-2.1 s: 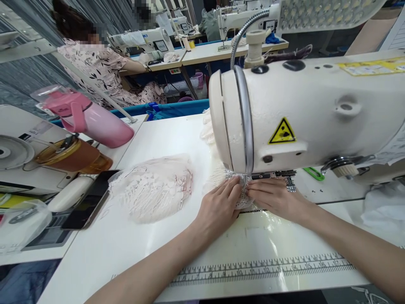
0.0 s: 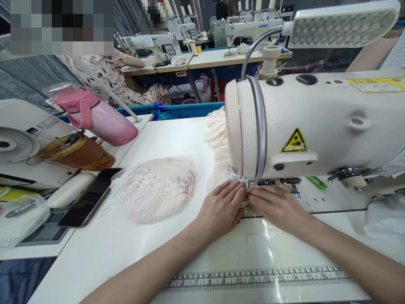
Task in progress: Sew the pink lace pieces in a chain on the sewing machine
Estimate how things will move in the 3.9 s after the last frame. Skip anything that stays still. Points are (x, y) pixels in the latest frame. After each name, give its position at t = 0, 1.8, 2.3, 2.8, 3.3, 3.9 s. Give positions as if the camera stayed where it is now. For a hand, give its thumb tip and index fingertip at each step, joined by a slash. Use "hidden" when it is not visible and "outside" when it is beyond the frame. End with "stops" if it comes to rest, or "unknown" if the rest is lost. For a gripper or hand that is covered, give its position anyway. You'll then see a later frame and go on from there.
left hand: (239, 203)/(248, 192) (244, 206)/(252, 193) (238, 199)/(246, 191) (236, 197)/(244, 188) (246, 200)/(249, 185) (248, 200)/(249, 186)
right hand: (257, 200)/(249, 200) (264, 193)/(255, 190) (261, 197)/(250, 197) (265, 196)/(250, 195) (273, 193)/(253, 189) (275, 194)/(250, 188)

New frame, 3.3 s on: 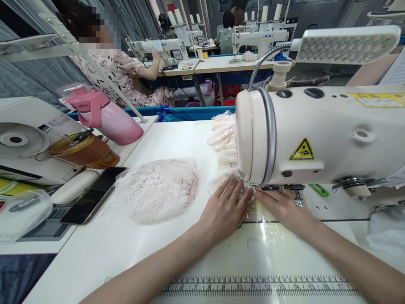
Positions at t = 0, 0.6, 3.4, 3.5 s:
pale pink lace piece: (159, 191) (159, 191) (248, 220) (252, 224)
left hand: (248, 204)/(252, 190) (251, 204)/(252, 190) (261, 265)/(269, 245) (265, 260)/(272, 243)

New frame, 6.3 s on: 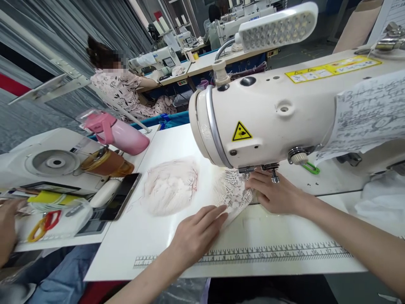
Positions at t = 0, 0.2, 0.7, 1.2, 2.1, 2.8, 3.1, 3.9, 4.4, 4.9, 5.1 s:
pale pink lace piece: (233, 193) (232, 186) (237, 186) (237, 185) (235, 184) (233, 179) (233, 178) (230, 173) stops
left hand: (219, 223)/(228, 215) (216, 209)/(224, 206) (231, 187)/(239, 192) (235, 193)/(247, 181) (242, 196)/(249, 180) (228, 196)/(244, 184) (228, 194)/(242, 182) (240, 196)/(242, 179) (239, 192)/(242, 179) (235, 188)/(242, 186) (234, 186)/(238, 187)
right hand: (262, 190)/(249, 191) (256, 190)/(248, 192) (256, 189)/(247, 184) (253, 188)/(246, 192) (255, 185)/(252, 186) (255, 187)/(245, 189) (255, 189)/(245, 189) (254, 185)/(248, 186) (253, 182)/(249, 179) (256, 185)/(245, 181) (257, 185)/(246, 181)

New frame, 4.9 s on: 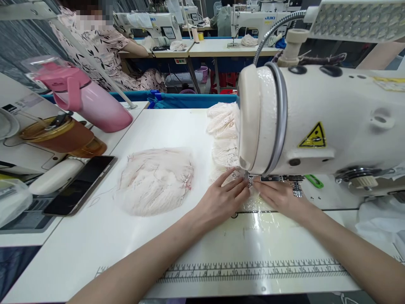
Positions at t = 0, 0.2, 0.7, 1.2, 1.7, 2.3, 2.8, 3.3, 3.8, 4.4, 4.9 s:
pale pink lace piece: (235, 175) (235, 175) (234, 173) (234, 174) (233, 173) (233, 172) (233, 174) (233, 174) (230, 171) (228, 167) (226, 164)
left hand: (242, 193)/(248, 191) (242, 191)/(244, 193) (236, 194)/(242, 192) (246, 202)/(239, 207) (240, 208)/(254, 187) (236, 201)/(250, 186) (242, 203)/(251, 184) (244, 204)/(253, 184) (245, 201)/(252, 197) (242, 191)/(244, 191) (241, 193)/(246, 188)
right hand: (263, 192)/(251, 186) (262, 191)/(251, 186) (257, 195)/(250, 193) (254, 208)/(249, 214) (253, 209)/(248, 214) (255, 207)/(247, 214) (258, 204)/(252, 208) (262, 197)/(260, 200) (260, 198)/(255, 198) unknown

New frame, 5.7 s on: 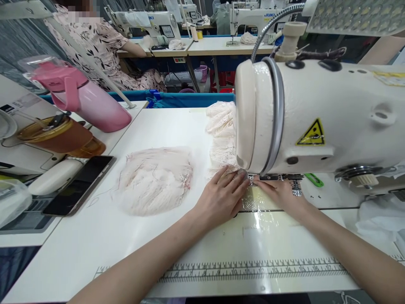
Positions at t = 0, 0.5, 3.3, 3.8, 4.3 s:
pale pink lace piece: (225, 160) (224, 158) (228, 168) stops
pale pink lace piece: (155, 180) (155, 180) (149, 187) (174, 221) (217, 280)
left hand: (242, 195)/(249, 183) (240, 194)/(247, 182) (99, 186)/(109, 185) unknown
right hand: (275, 185)/(252, 183) (260, 190)/(252, 182) unknown

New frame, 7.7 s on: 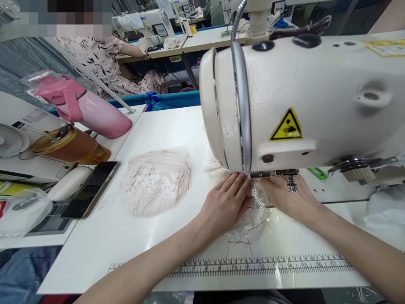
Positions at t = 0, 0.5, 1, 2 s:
pale pink lace piece: (242, 211) (242, 210) (243, 210) (238, 194)
left hand: (252, 197)/(253, 179) (251, 197)/(252, 180) (251, 195)/(252, 177) (223, 220)/(229, 215)

